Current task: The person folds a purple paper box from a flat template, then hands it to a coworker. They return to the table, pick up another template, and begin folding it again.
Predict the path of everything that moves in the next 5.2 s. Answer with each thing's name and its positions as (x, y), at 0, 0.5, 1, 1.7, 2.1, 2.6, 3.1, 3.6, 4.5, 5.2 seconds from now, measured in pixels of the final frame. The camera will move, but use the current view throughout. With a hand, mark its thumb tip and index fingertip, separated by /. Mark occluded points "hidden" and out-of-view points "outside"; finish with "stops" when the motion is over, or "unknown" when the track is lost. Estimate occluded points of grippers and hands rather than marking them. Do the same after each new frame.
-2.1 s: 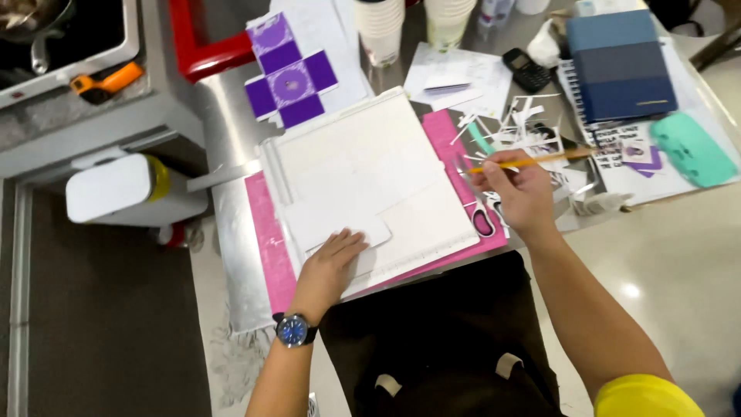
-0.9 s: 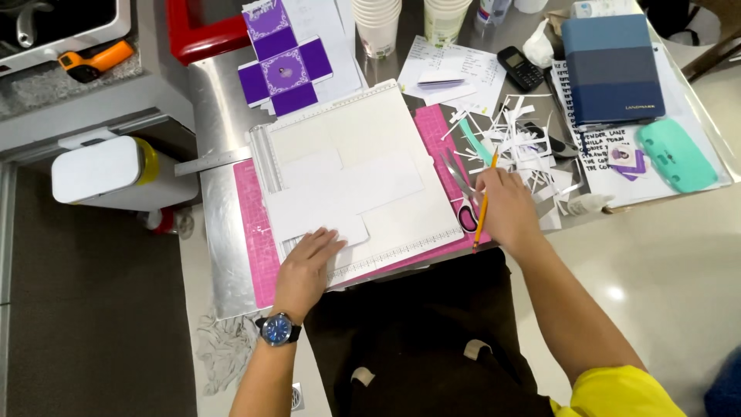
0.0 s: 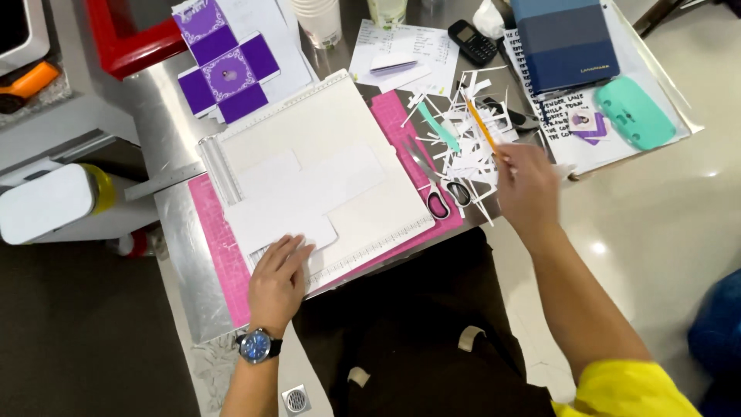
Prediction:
left hand: (299, 260)/(311, 247) (298, 260)/(307, 248) (492, 210)/(493, 185) (560, 176)/(560, 172) (560, 174)/(553, 157) (567, 173)/(557, 161) (571, 174)/(561, 163) (570, 172)/(552, 157) (320, 241)/(288, 217) (281, 242)/(234, 227)
right hand: (501, 159)/(498, 150) (451, 113)/(450, 98) (598, 159)/(592, 151) (583, 169)/(589, 168) (597, 166)/(582, 161) (596, 161)/(595, 158) (595, 166)/(608, 162) (576, 154)/(602, 154) (477, 175)/(483, 161) (375, 211)/(373, 190)

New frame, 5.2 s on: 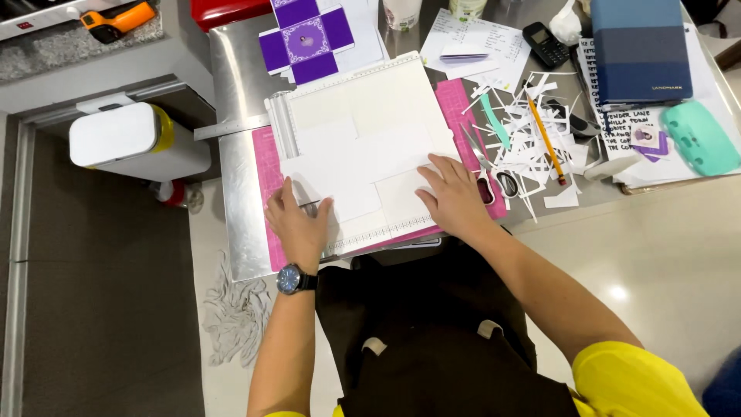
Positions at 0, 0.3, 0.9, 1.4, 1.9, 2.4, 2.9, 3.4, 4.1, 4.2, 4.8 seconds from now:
yellow pencil: (545, 138) (545, 138) (545, 138) (545, 138) (545, 138) (545, 138) (545, 138) (545, 135) (562, 97) (583, 82) (554, 373)
purple box template with white back: (353, 167) (354, 164) (353, 163) (355, 149) (344, 146) (352, 212) (368, 195) (351, 183) (340, 185) (344, 195) (394, 255)
left hand: (327, 200)/(288, 178) (321, 198)/(294, 177) (312, 189)/(283, 170) (303, 192)/(276, 171) (288, 203)/(271, 193) (274, 217)/(228, 210) (355, 201)/(353, 204) (351, 183)/(373, 181) (360, 210)/(366, 212) (358, 220)/(373, 218) (433, 300)/(443, 286)
right hand: (419, 191)/(420, 170) (419, 190)/(420, 171) (418, 190)/(418, 172) (432, 172)/(447, 141) (440, 146)/(464, 114) (435, 181)/(442, 173) (447, 186)/(437, 189) (529, 126)/(537, 99) (590, 43)/(588, 35) (634, 37)/(635, 20) (503, 350)/(507, 340)

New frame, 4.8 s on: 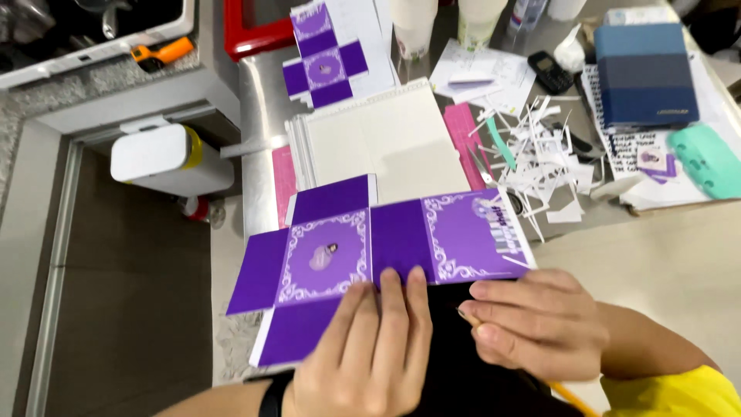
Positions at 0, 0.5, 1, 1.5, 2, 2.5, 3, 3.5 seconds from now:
yellow pencil: (527, 366) (541, 360) (538, 352) (538, 353) (537, 354) (522, 297) (512, 258) (481, 260)
purple box template with white back: (372, 244) (389, 265) (384, 264) (385, 267) (386, 267) (397, 258) (411, 212) (413, 235)
left hand: (404, 284)/(414, 273) (429, 299)/(436, 285) (427, 302)/(434, 287) (427, 309)/(434, 289) (427, 309)/(434, 289) (396, 285)/(404, 266) (373, 234)/(365, 222) (377, 255)/(381, 242)
right hand: (477, 341)/(480, 330) (485, 330)/(496, 328) (485, 329)/(494, 320) (485, 330)/(493, 322) (485, 330)/(492, 322) (535, 326)/(574, 346) (459, 215)/(461, 194) (457, 256)/(450, 257)

